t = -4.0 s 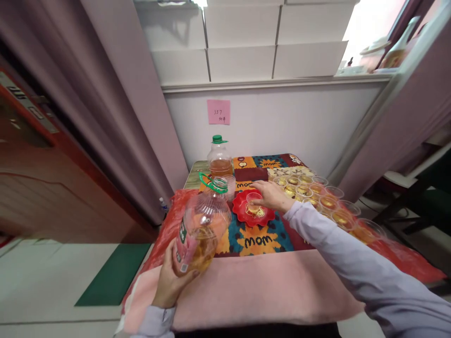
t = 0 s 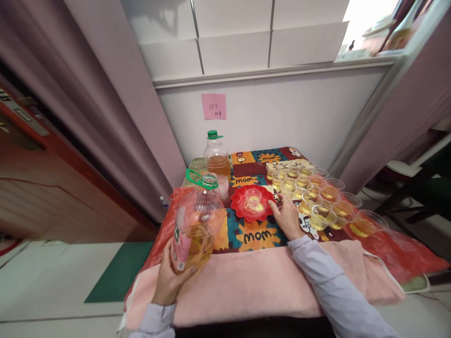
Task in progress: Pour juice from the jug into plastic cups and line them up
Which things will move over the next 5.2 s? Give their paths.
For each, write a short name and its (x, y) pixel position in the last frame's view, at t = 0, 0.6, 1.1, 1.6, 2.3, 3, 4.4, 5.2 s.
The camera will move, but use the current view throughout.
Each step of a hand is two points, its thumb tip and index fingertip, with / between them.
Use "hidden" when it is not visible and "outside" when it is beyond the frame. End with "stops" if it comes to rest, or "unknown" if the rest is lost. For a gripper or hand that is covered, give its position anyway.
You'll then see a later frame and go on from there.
open juice jug with pink label: (197, 226) (196, 228) (197, 226) (197, 228) (207, 225) (200, 222) (203, 216) (204, 214)
left hand: (196, 263)/(176, 237) (194, 263)/(176, 237) (196, 262)/(178, 236) (196, 262)/(175, 238) (204, 258)/(180, 232) (187, 252)/(162, 224) (194, 232)/(165, 214) (198, 228)/(170, 213)
right hand: (271, 200)/(275, 195) (266, 204)/(270, 199) (252, 204)/(259, 187) (248, 200)/(255, 183) (238, 217)/(235, 194) (234, 220)/(233, 198) (239, 208)/(234, 198) (239, 208)/(234, 199)

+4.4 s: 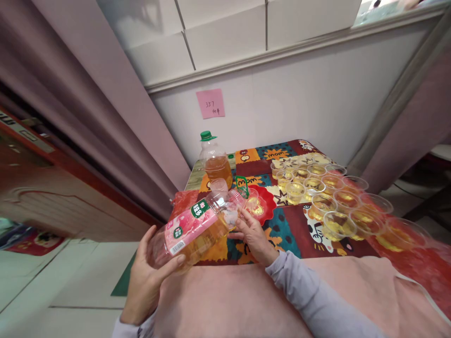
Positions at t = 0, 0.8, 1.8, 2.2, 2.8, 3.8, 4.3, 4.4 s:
left hand: (182, 249)/(157, 226) (186, 245)/(161, 225) (181, 241)/(157, 221) stops

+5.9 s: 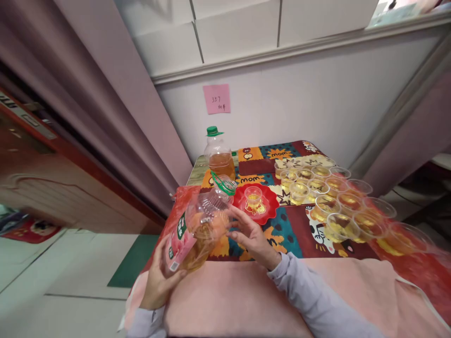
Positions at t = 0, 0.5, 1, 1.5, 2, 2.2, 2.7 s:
open juice jug with pink label: (199, 228) (190, 231) (191, 231) (190, 230) stops
clear plastic cup: (253, 198) (253, 198) (253, 198) (252, 199) (289, 191) (299, 203) (304, 206)
left hand: (186, 265)/(170, 237) (180, 271)/(167, 242) (181, 268)/(168, 241) (181, 269)/(170, 241) (180, 267)/(169, 240) stops
right hand: (230, 235)/(229, 207) (251, 212)/(248, 208) (258, 191)/(258, 183) (246, 200)/(248, 188) (283, 194)/(282, 174) (297, 208)/(295, 190) (299, 210)/(300, 192)

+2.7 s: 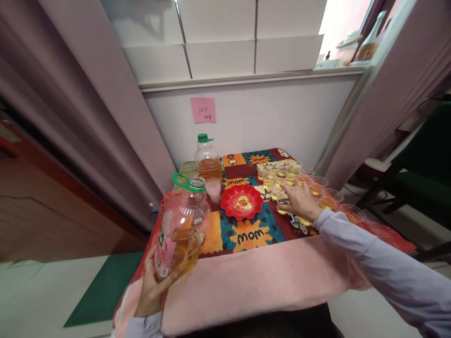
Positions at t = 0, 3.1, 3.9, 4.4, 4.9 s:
open juice jug with pink label: (181, 231) (181, 235) (182, 235) (188, 233) (194, 228)
left hand: (177, 266)/(161, 245) (177, 271)/(160, 248) (176, 271)/(159, 248) (181, 269)/(160, 246) (187, 255)/(163, 235)
right hand: (280, 204)/(279, 189) (246, 197)/(241, 191) (238, 199)/(241, 180) (214, 229)/(214, 204) (222, 221)/(220, 203)

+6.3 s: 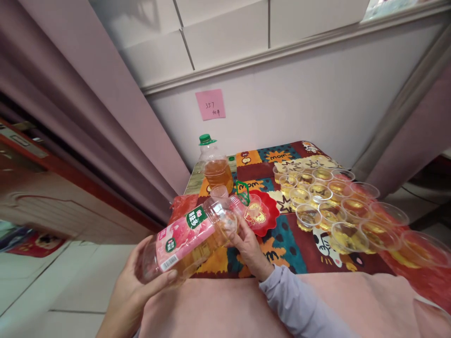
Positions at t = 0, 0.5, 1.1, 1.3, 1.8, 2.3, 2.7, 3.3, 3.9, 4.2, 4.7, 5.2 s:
left hand: (176, 262)/(157, 237) (174, 260)/(156, 233) (174, 260)/(156, 233) (174, 257)/(156, 233) (175, 253)/(156, 230) stops

